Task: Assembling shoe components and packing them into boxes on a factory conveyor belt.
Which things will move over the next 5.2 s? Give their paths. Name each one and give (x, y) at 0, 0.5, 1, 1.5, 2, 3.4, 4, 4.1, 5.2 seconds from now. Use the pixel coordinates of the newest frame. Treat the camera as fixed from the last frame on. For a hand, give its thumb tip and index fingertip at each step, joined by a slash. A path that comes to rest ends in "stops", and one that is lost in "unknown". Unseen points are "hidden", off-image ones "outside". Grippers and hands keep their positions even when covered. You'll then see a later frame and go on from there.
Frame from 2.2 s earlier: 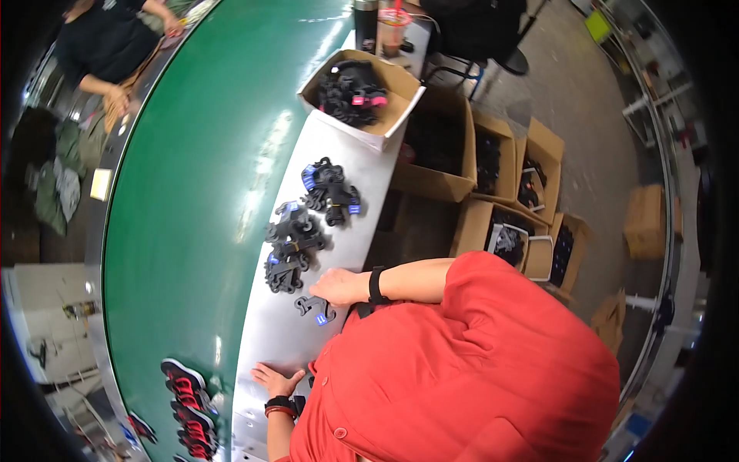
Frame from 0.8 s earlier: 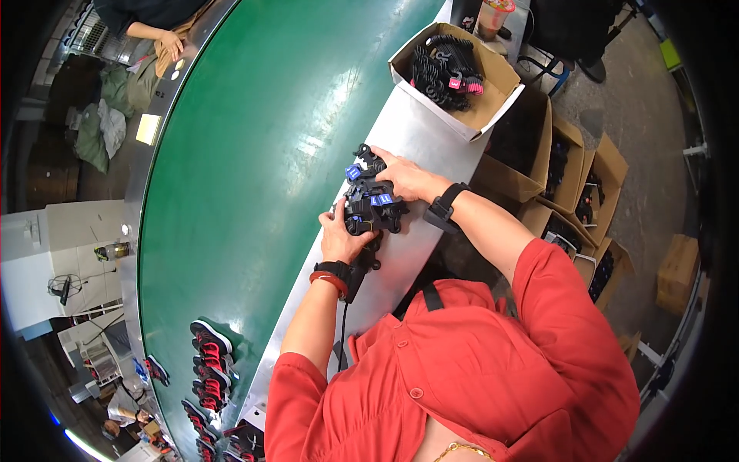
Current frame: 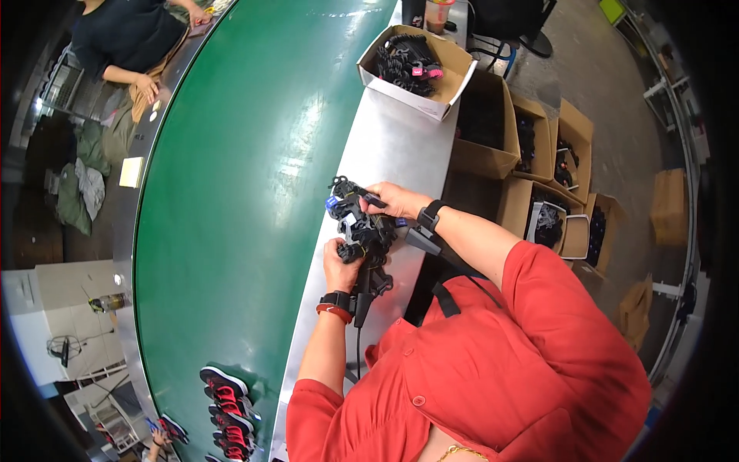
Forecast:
bunch of black shoe hangers with blue tags: (363, 226) (354, 247) (363, 250) (367, 243) (369, 248) (543, 162) hidden hidden hidden
small stack of black shoe hangers: (373, 201) (372, 206) (373, 215) (375, 218) (385, 225) (572, 158) (533, 172) (527, 170) (497, 149)
left hand: (359, 257)/(343, 245) (344, 263)/(334, 253) (365, 279)/(343, 257) (375, 274)/(349, 256) (373, 278)/(352, 259) (540, 155)/(545, 142) (581, 118)/(587, 117) (590, 103)/(596, 101) (546, 101)/(548, 104)
right hand: (368, 213)/(367, 210) (366, 223)/(364, 220) (369, 231)/(369, 228) (370, 231)/(368, 228) (379, 238)/(379, 235) (564, 158)/(563, 157) (530, 175)/(530, 177) (527, 175)/(527, 178) (499, 157)/(498, 156)

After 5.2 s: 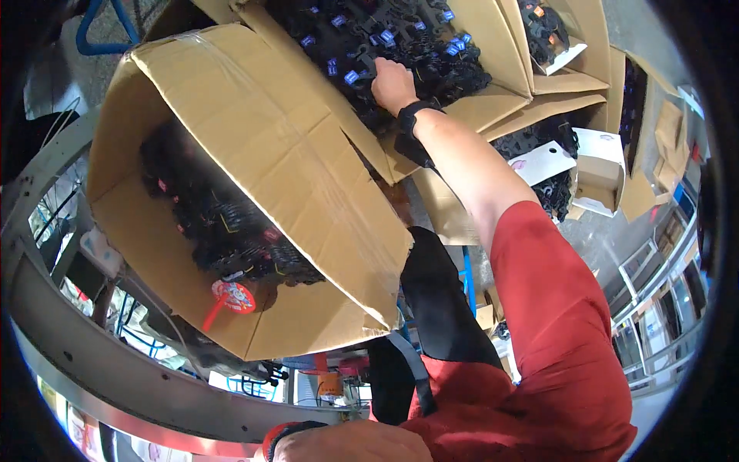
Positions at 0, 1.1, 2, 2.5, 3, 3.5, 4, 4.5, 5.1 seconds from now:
left hand: outside (340, 424)/(357, 402) (350, 399)/(360, 360) (354, 385)/(363, 351) (359, 385)/(365, 346) (362, 380)/(370, 340) (370, 383)/(378, 344) (388, 420)/(402, 398) (371, 414)/(371, 405)
right hand: (381, 76)/(379, 72) (344, 48)/(336, 42) (369, 30)/(371, 12) (365, 44)/(356, 38) (385, 20)/(384, 9) (352, 44)/(362, 38) (353, 50)/(367, 39) (433, 181)/(430, 173) (420, 342)/(432, 304)

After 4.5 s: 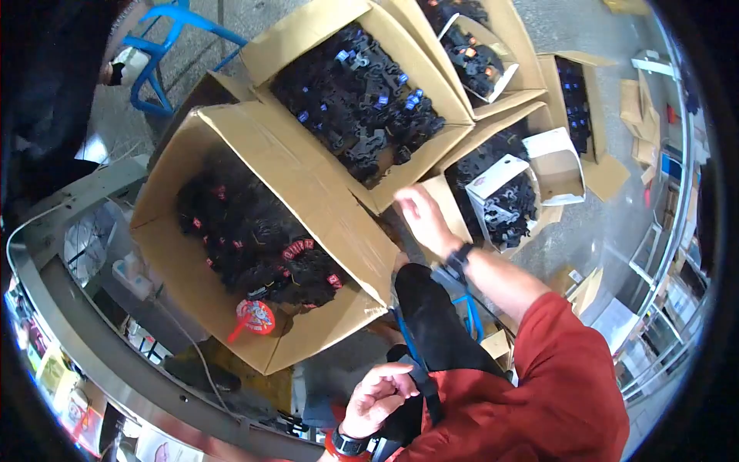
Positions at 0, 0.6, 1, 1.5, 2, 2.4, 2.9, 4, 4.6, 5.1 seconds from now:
left hand: (401, 400)/(407, 367) (394, 437)/(393, 428) (384, 447)/(380, 439) (404, 444)/(400, 433) (449, 411)/(458, 398) (444, 366)/(452, 359) (398, 338)/(407, 323) (461, 377)/(457, 370) (514, 357)/(512, 349) (573, 275)/(567, 274)
right hand: (408, 203)/(403, 196) (428, 353)/(434, 318) (443, 403)/(452, 363) (478, 374)/(480, 342) (523, 325)/(518, 326) (537, 330)/(533, 333) (564, 331)/(559, 337) (552, 354)/(548, 351) (603, 293)/(599, 296) (643, 221)/(641, 226)

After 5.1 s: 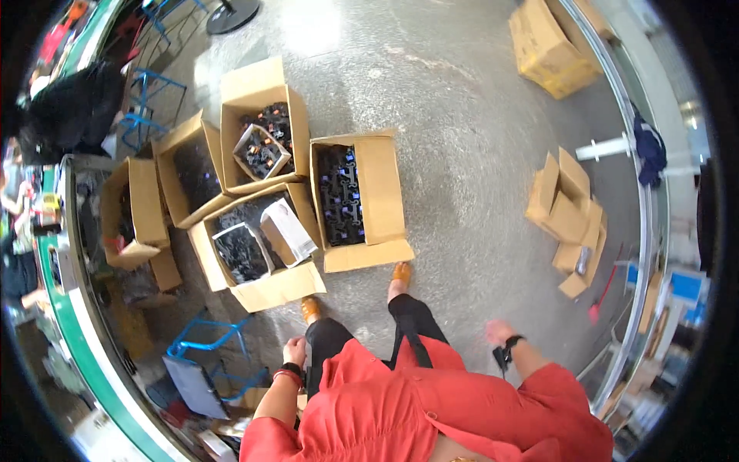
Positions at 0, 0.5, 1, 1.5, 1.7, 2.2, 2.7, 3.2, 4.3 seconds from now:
cardboard box of neatly packed blue-tagged hangers: (356, 199) (356, 199) (356, 179) (365, 116) (367, 110) (365, 111) (369, 118) (368, 116) (361, 120)
cardboard box of orange-tagged hangers with inner shoebox: (263, 136) (263, 136) (263, 136) (263, 136) (263, 136) (263, 136) (266, 136) (292, 82) (324, 44)
left hand: (302, 339)/(303, 338) (366, 278)/(367, 286) (376, 248)/(373, 247) (376, 148)/(355, 155) (395, 122)/(374, 122) (347, 139)/(343, 126) (294, 132)/(290, 120) (323, 77)/(324, 69) (321, 132)/(316, 124)
right hand: (486, 327)/(483, 332) (420, 149)/(419, 124) (380, 119)/(372, 119) (400, 100)/(391, 94) (401, 114)/(394, 101) (393, 130)/(387, 105) (397, 134)/(392, 109) (393, 136)/(391, 112) (402, 112)/(403, 110)

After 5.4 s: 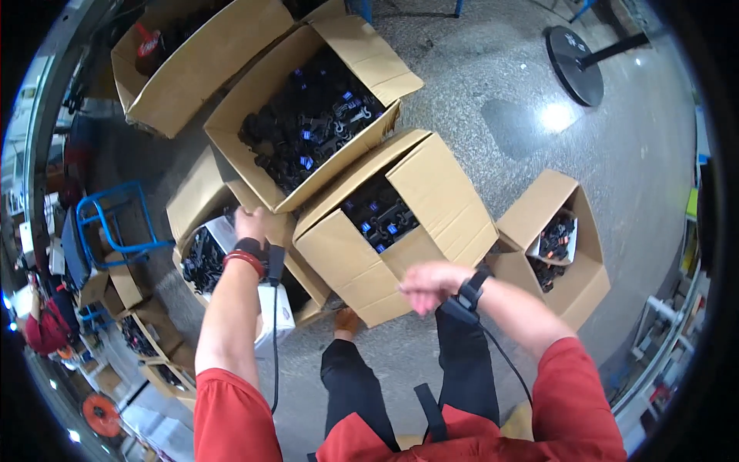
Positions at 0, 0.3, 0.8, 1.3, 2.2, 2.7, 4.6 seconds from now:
open cardboard box of loose blue-tagged hangers: (309, 115) (309, 115) (308, 125) (300, 123) (276, 140) (383, 260) (274, 118)
left hand: (262, 208)/(249, 206) (244, 192)/(234, 200) (252, 168)/(238, 177) (237, 171)/(232, 163) (172, 219)/(166, 195) (319, 348)/(298, 333) (183, 169)/(184, 165)
right hand: (402, 289)/(414, 300) (384, 96)/(395, 65) (388, 84)/(379, 76) (386, 77)/(378, 67) (444, 54)/(424, 29) (519, 233)/(514, 194) (495, 117)/(502, 99)

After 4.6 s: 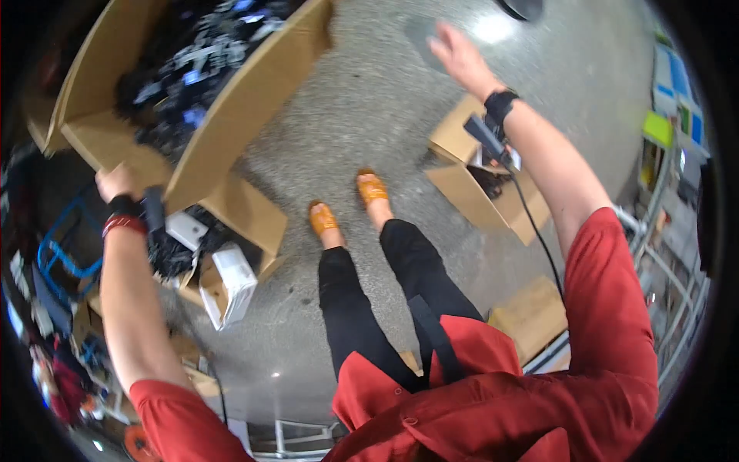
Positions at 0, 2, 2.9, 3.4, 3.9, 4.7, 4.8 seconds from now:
cardboard box of orange-tagged hangers with inner shoebox: (487, 173) (330, 161) (318, 177) (318, 177) (298, 206) (178, 364) (152, 428)
open cardboard box of loose blue-tagged hangers: (196, 81) (235, 74) (194, 49) (200, 58) stops
left hand: (120, 161)/(120, 156) (339, 342)/(338, 334) (324, 336)/(322, 329) (336, 334)/(337, 329) (283, 450)/(287, 453) outside outside
right hand: (430, 42)/(438, 24) (307, 235)/(308, 212) (197, 71)/(211, 67) (249, 119)/(269, 119) (298, 213)/(300, 186) (304, 220)/(302, 202) (339, 264)/(341, 253)

